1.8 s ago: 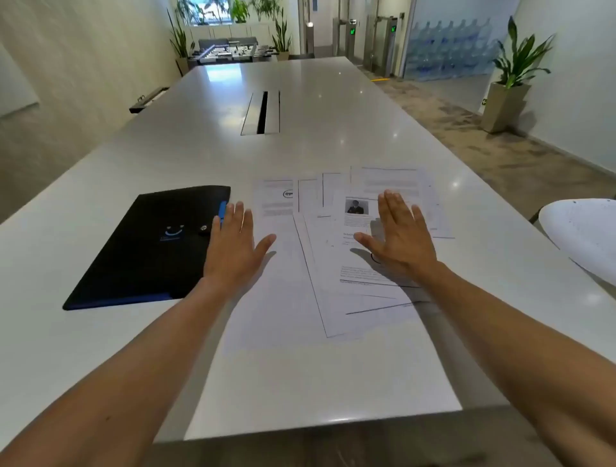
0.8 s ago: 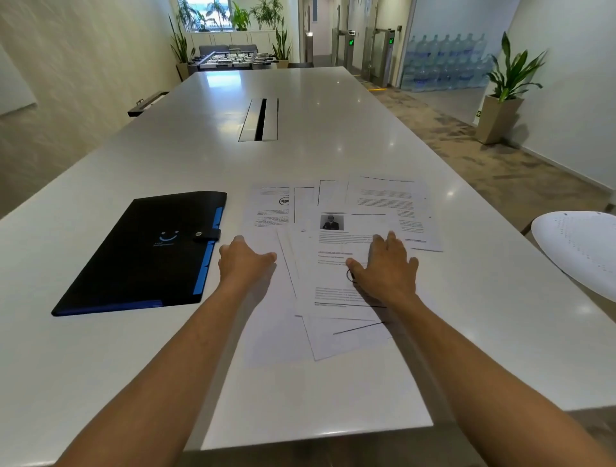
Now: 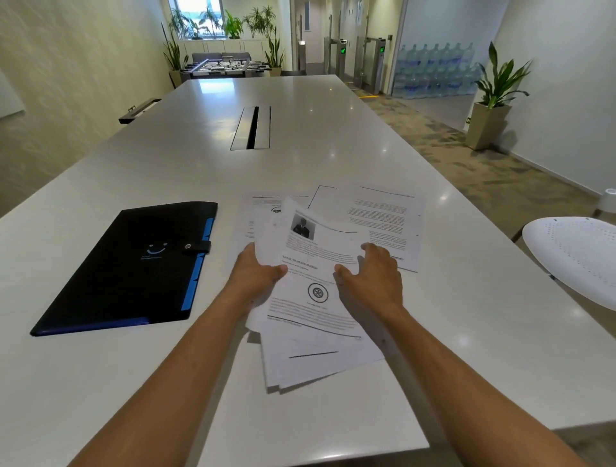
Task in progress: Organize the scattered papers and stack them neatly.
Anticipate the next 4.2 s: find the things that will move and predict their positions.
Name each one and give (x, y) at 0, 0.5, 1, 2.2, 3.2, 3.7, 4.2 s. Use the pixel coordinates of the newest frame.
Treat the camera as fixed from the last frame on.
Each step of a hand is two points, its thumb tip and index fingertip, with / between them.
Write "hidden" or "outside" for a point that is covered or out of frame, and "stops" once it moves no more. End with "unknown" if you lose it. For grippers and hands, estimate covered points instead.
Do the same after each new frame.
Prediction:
stack of printed white papers: (316, 279) (288, 219) (306, 180) (369, 226) (318, 253) stops
left hand: (286, 266)/(276, 248) (248, 203)/(244, 179) (255, 178)/(243, 150) (254, 229)/(234, 228) (265, 227)/(239, 226) (279, 232)/(254, 229) (283, 226)/(268, 231)
right hand: (338, 264)/(364, 244) (341, 220)/(347, 222) (347, 184)/(364, 160) (403, 231)/(405, 224) (351, 243)/(353, 236) (346, 244)/(347, 235) (345, 245)/(346, 234)

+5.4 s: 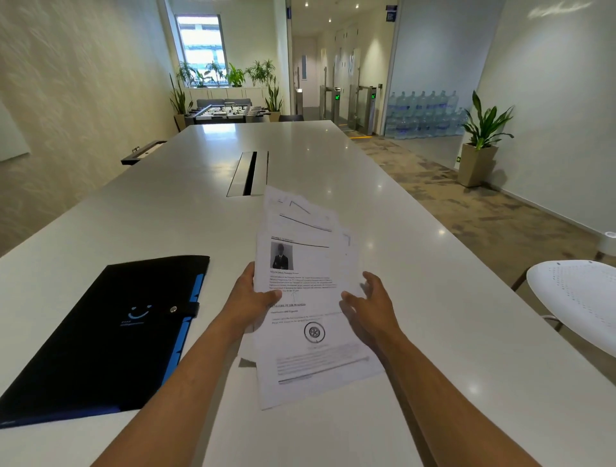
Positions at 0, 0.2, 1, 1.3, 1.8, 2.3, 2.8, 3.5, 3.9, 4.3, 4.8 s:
stack of printed white papers: (310, 306) (305, 295) (307, 256) (307, 252) (304, 253) (305, 254) (304, 252) (302, 249) (302, 243) (310, 229) (320, 233)
left hand: (281, 295)/(274, 270) (276, 284)/(264, 256) (274, 226)/(254, 200) (263, 208)/(243, 186) (256, 217)/(233, 185) (256, 194)/(253, 171) (238, 185)/(231, 164) (254, 244)/(250, 233) (259, 272)/(260, 259) (267, 262)/(267, 248) (297, 271)/(296, 254)
right hand: (345, 294)/(362, 275) (346, 273)/(346, 259) (340, 237)/(349, 210) (346, 224)/(362, 190) (343, 223)/(381, 177) (347, 191)/(356, 166) (351, 202)/(374, 161) (341, 264)/(348, 247) (340, 284)/(344, 272) (347, 286)/(359, 280) (357, 279)/(370, 259)

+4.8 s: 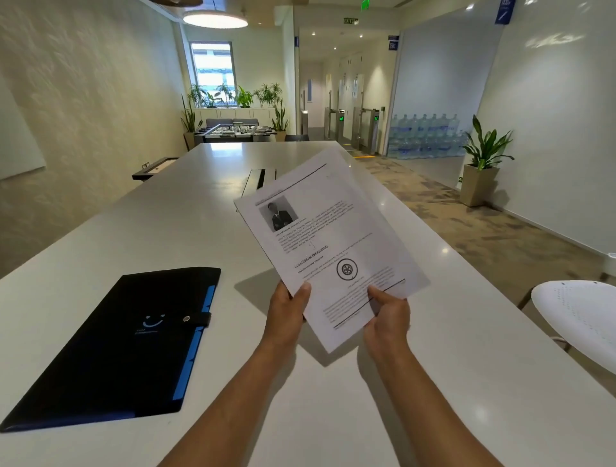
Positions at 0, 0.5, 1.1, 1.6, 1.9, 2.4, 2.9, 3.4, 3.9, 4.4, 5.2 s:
stack of printed white papers: (330, 246) (327, 283) (323, 278) (321, 274) (322, 272) (322, 273) (321, 273) (333, 265) (307, 247) (304, 248) (311, 267)
left hand: (309, 282)/(308, 265) (264, 254)/(219, 227) (265, 273)/(232, 235) (262, 256)/(258, 232) (255, 256)/(253, 234) (253, 263)/(237, 237) (249, 268)/(237, 254) (254, 257)/(248, 240) (279, 258)/(266, 245) (262, 235)/(261, 226) (280, 275)/(272, 265)
right hand: (365, 291)/(378, 272) (385, 282)/(385, 263) (378, 267)/(405, 237) (382, 254)/(385, 234) (388, 249)/(385, 229) (390, 253)/(398, 233) (385, 270)/(385, 257) (392, 276)/(393, 264) (350, 295)/(350, 278) (347, 255)/(369, 221) (343, 286)/(351, 267)

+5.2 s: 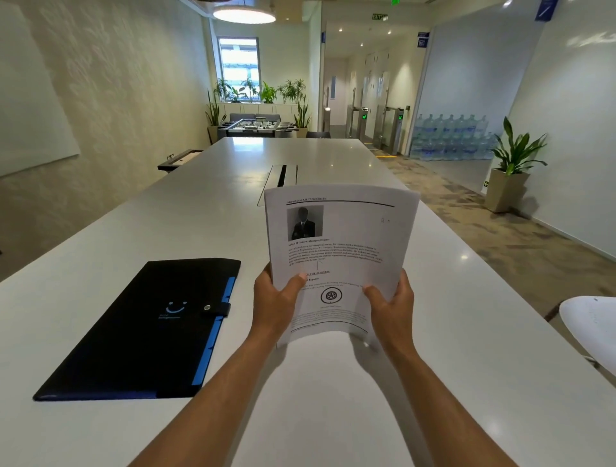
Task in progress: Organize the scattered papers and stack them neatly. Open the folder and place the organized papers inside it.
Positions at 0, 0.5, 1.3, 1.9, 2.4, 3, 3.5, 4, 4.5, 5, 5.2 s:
stack of printed white papers: (335, 265) (325, 300) (317, 331) stops
black and blue smiley folder: (154, 324) (154, 324) (154, 324) (148, 327) (141, 330) (132, 334) (126, 330) (135, 320) (143, 319) (160, 324) (164, 322)
left hand: (301, 271)/(295, 260) (294, 286)/(282, 269) (264, 299)/(256, 291) (187, 318)/(185, 300) (188, 318)/(186, 302) (216, 323)/(202, 300) (213, 315)/(216, 296) (211, 284)/(173, 256) (179, 293)/(168, 253) (191, 281)/(208, 243) (206, 284)/(214, 274)
right hand: (365, 286)/(374, 267) (362, 297)/(370, 276) (352, 314)/(358, 294) (215, 315)/(221, 309) (197, 310)/(214, 308) (224, 298)/(232, 282) (237, 302)/(239, 290) (238, 282)/(235, 271) (244, 280)/(241, 269) (234, 285)/(248, 268) (259, 283)/(276, 267)

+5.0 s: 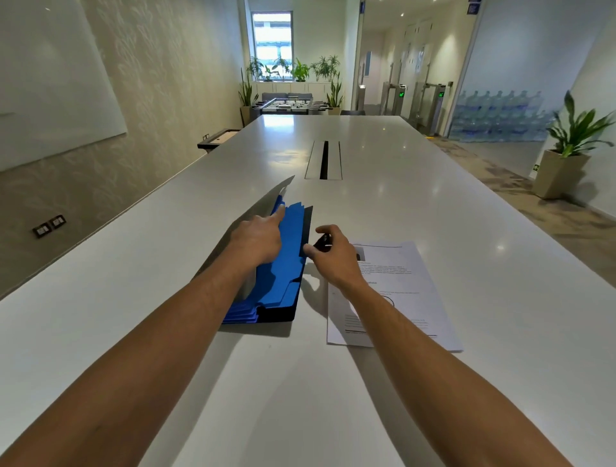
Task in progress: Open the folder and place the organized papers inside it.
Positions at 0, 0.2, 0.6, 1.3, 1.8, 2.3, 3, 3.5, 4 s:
stack of printed white papers: (387, 292) (387, 292) (387, 292) (382, 292) (382, 291) (383, 227) (327, 271) (327, 300) (327, 326)
black and blue smiley folder: (258, 265) (258, 265) (257, 274) (259, 275) (259, 274) (256, 273) (259, 275) (275, 280) (290, 285)
left hand: (266, 237)/(280, 202) (279, 241)/(284, 234) (328, 271)/(300, 275) (332, 291)/(302, 272) (333, 290)/(302, 274) (295, 265)/(294, 268) (308, 267)/(306, 263) unknown
right hand: (304, 243)/(315, 229) (329, 242)/(343, 228) (406, 271)/(429, 267) (414, 271)/(426, 280) (417, 281)/(418, 275) (426, 230)/(435, 213) (342, 261)/(349, 244) unknown

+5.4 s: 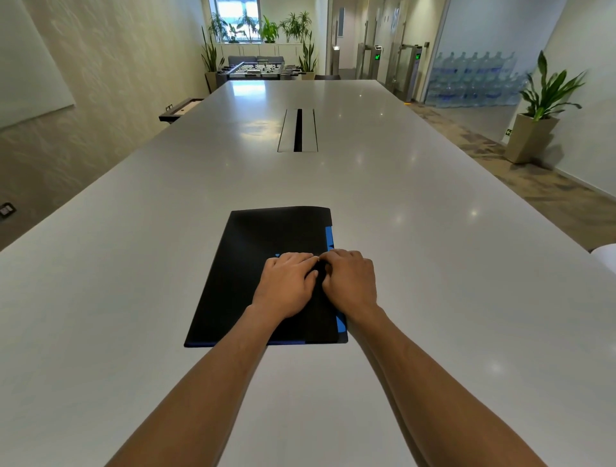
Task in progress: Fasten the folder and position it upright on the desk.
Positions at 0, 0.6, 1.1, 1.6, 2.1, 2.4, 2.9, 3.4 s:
black and blue smiley folder: (272, 272) (272, 274) (274, 272) (291, 261) (284, 220) (279, 189) (269, 178) (268, 173)
left hand: (317, 268)/(318, 251) (317, 270)/(319, 255) (255, 259)/(232, 244) (248, 244)/(233, 233) (236, 204)/(233, 192) (243, 190)/(239, 179) (241, 183)/(241, 180) (239, 177)/(239, 178)
right hand: (326, 265)/(321, 257) (325, 270)/(321, 257) (325, 261)/(337, 255) (337, 252)/(354, 242) (322, 239)/(342, 214) (312, 199)/(331, 179) (297, 186)/(308, 174) (295, 178)/(304, 187)

